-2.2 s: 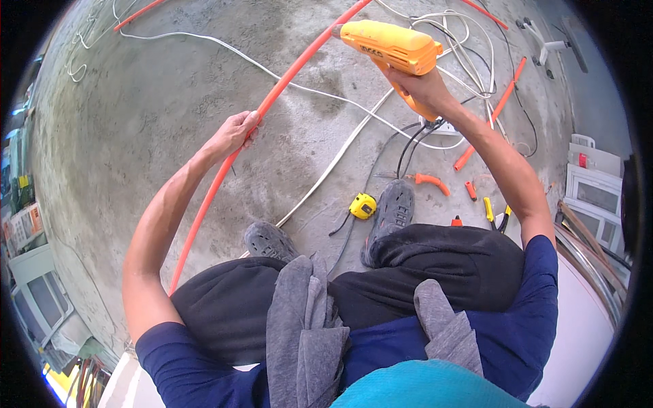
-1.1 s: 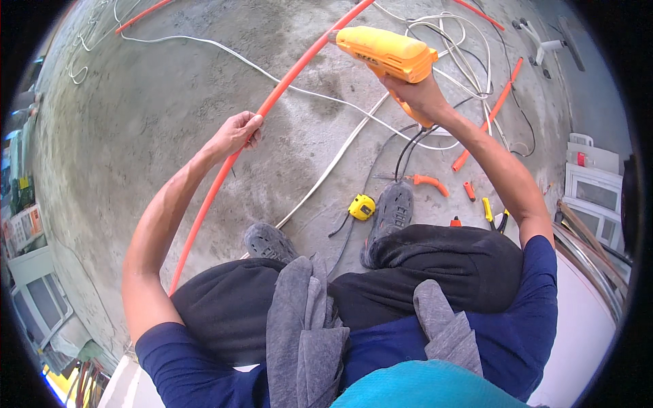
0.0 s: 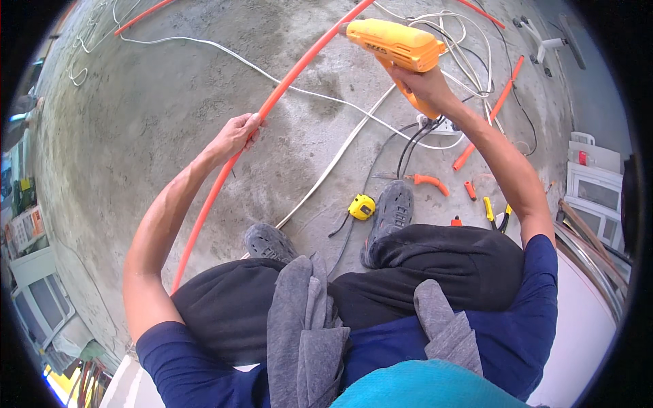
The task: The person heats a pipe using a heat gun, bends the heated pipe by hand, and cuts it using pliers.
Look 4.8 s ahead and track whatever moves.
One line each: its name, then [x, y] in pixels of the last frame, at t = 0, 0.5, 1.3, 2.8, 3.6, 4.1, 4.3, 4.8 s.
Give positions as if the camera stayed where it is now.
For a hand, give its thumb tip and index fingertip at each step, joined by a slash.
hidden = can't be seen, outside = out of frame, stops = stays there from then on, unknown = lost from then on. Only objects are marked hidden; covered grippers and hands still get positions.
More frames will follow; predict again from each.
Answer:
yellow heat gun: [399, 46] [372, 68] [398, 48] [374, 64] [405, 30] [420, 15] [410, 22] [381, 49]
long orange pipe: [263, 111] [264, 110] [267, 108] [263, 110] [257, 92] [260, 90] [258, 93] [251, 101]
left hand: [262, 110]/[266, 125] [262, 109]/[266, 124] [267, 111]/[270, 125] [264, 112]/[260, 121] [260, 92]/[259, 99] [260, 91]/[261, 102] [260, 92]/[262, 103] [265, 91]/[261, 93]
right hand: [392, 68]/[395, 66] [368, 91]/[367, 72] [394, 70]/[394, 61] [370, 88]/[369, 69] [394, 51]/[396, 45] [405, 34]/[409, 35] [399, 44]/[402, 44] [373, 74]/[373, 58]

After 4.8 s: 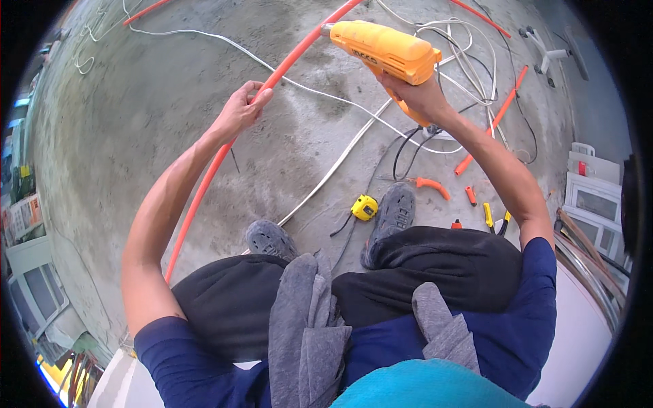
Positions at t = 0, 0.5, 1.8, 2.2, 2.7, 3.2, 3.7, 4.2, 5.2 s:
yellow heat gun: [391, 52] [380, 63] [406, 40] [384, 60] [380, 64] [399, 50] [422, 31] [415, 38] [377, 68]
left hand: [273, 88]/[269, 90] [268, 84]/[268, 95] [270, 87]/[269, 97] [267, 88]/[264, 98] [264, 87]/[262, 102] [267, 88]/[264, 99] [265, 87]/[262, 104] [260, 87]/[262, 104] [266, 96]/[261, 100]
right hand: [381, 76]/[383, 61] [372, 87]/[373, 67] [395, 63]/[398, 61] [376, 84]/[376, 64] [371, 90]/[372, 68] [386, 72]/[389, 62] [405, 52]/[409, 53] [402, 59]/[406, 60] [371, 92]/[371, 71]

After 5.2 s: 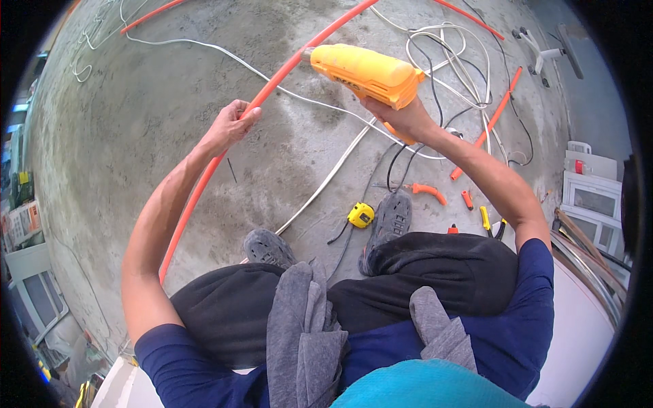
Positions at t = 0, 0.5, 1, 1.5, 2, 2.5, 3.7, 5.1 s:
yellow heat gun: [371, 75] [377, 72] [400, 52] [423, 40] [400, 51] [369, 79] [418, 39] [366, 80]
right hand: [365, 100]/[365, 78] [367, 98]/[368, 77] [388, 75]/[391, 69] [405, 59]/[409, 61] [390, 76]/[393, 72] [365, 103]/[364, 83] [401, 61]/[404, 61] [361, 105]/[361, 82]

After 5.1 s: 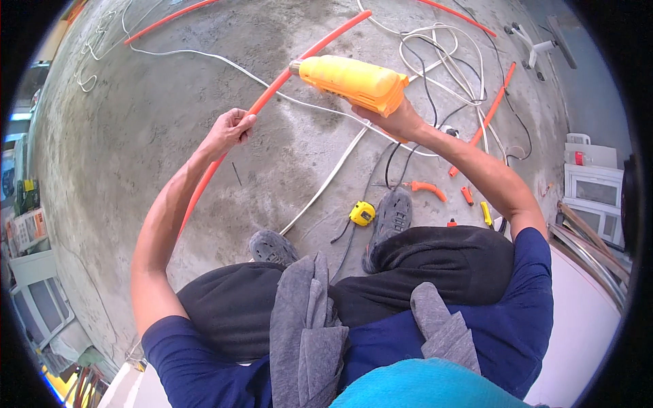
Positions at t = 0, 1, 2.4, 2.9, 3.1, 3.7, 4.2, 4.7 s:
yellow heat gun: [358, 84] [408, 48] [354, 87] [382, 67] [392, 59] [400, 52] [372, 72] [344, 90]
right hand: [355, 107]/[354, 86] [394, 68]/[397, 69] [353, 110]/[353, 88] [373, 91]/[375, 75] [382, 81]/[385, 76] [389, 73]/[393, 75] [366, 96]/[365, 81] [342, 113]/[342, 90]

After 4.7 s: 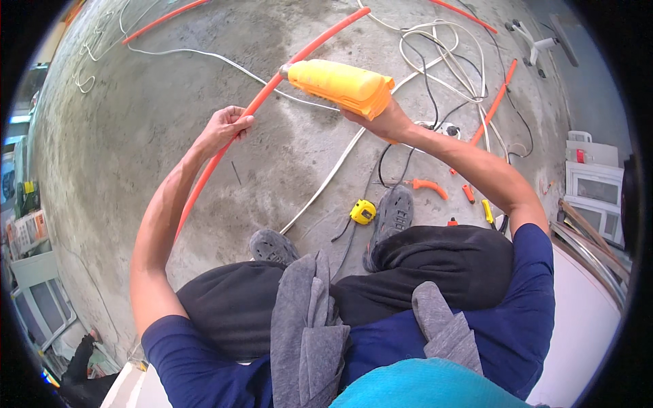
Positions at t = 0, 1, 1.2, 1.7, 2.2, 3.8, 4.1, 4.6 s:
yellow heat gun: [345, 87] [376, 60] [356, 79] [354, 83] [387, 54] [371, 69] [387, 58] [408, 47]
right hand: [343, 111]/[342, 87] [368, 85]/[371, 71] [353, 100]/[354, 79] [352, 106]/[351, 84] [377, 75]/[379, 69] [364, 95]/[366, 78] [376, 81]/[379, 73] [391, 67]/[394, 68]

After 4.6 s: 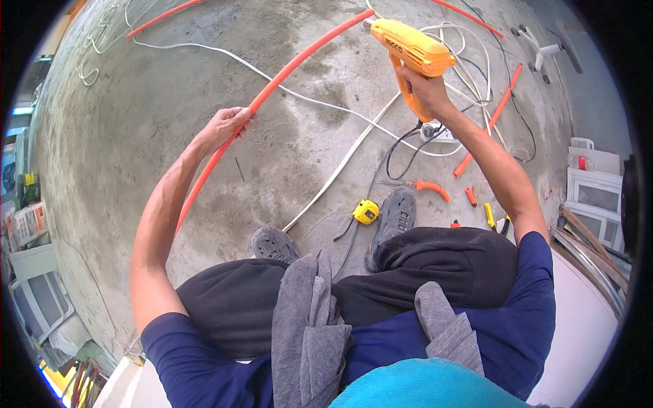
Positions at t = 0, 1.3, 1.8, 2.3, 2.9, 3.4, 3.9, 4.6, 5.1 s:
yellow heat gun: [415, 48] [365, 82] [393, 61] [402, 57] [367, 65] [351, 92] stops
long orange pipe: [253, 107] [252, 108] [253, 108] [254, 106] [229, 103] [233, 131] [212, 144] [207, 136] [208, 135]
left hand: [250, 105]/[257, 117] [250, 105]/[255, 117] [250, 106]/[256, 118] [253, 105]/[256, 114] [227, 102]/[232, 110] [232, 131]/[237, 138] [213, 146]/[215, 151] [209, 135]/[210, 143] [209, 133]/[212, 143]
right hand: [398, 68]/[401, 69] [359, 107]/[360, 85] [381, 85]/[383, 77] [389, 80]/[392, 81] [371, 89]/[369, 79] [355, 47]/[363, 27] [313, 45]/[308, 37] [312, 74]/[309, 68] [310, 68]/[310, 66]

